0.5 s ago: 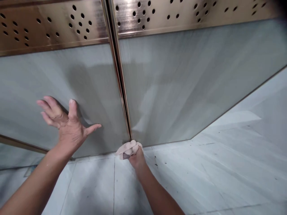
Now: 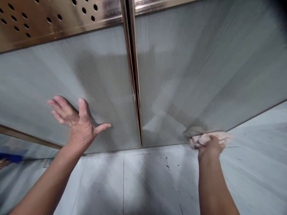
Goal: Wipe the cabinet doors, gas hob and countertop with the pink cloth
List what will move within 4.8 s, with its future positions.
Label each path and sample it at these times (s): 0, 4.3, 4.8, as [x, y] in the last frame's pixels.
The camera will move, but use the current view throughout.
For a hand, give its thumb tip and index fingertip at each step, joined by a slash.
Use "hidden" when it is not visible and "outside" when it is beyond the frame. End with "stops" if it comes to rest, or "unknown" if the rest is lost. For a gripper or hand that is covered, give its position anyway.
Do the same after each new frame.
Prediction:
pink cloth: [207, 140] hidden [21, 72]
left hand: [112, 126]/[85, 96] [60, 114]/[23, 85] [10, 117]/outside

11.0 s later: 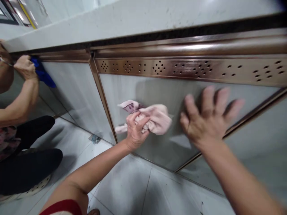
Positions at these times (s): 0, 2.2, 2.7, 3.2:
pink cloth: [148, 118] hidden [152, 136] hidden
left hand: [149, 129]/[147, 120] [142, 131]/[141, 112] [140, 114]/[136, 103] [135, 113]/[126, 99]

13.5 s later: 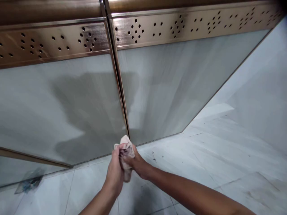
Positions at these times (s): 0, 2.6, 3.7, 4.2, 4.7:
pink cloth: [126, 152] [212, 58] hidden outside [42, 57]
left hand: [118, 144]/[124, 143] [82, 121]/[80, 107] [76, 115]/[72, 103] [70, 118]/[44, 106] [64, 119]/[48, 106]
right hand: [122, 160]/[124, 144] [172, 83]/[211, 48] unknown

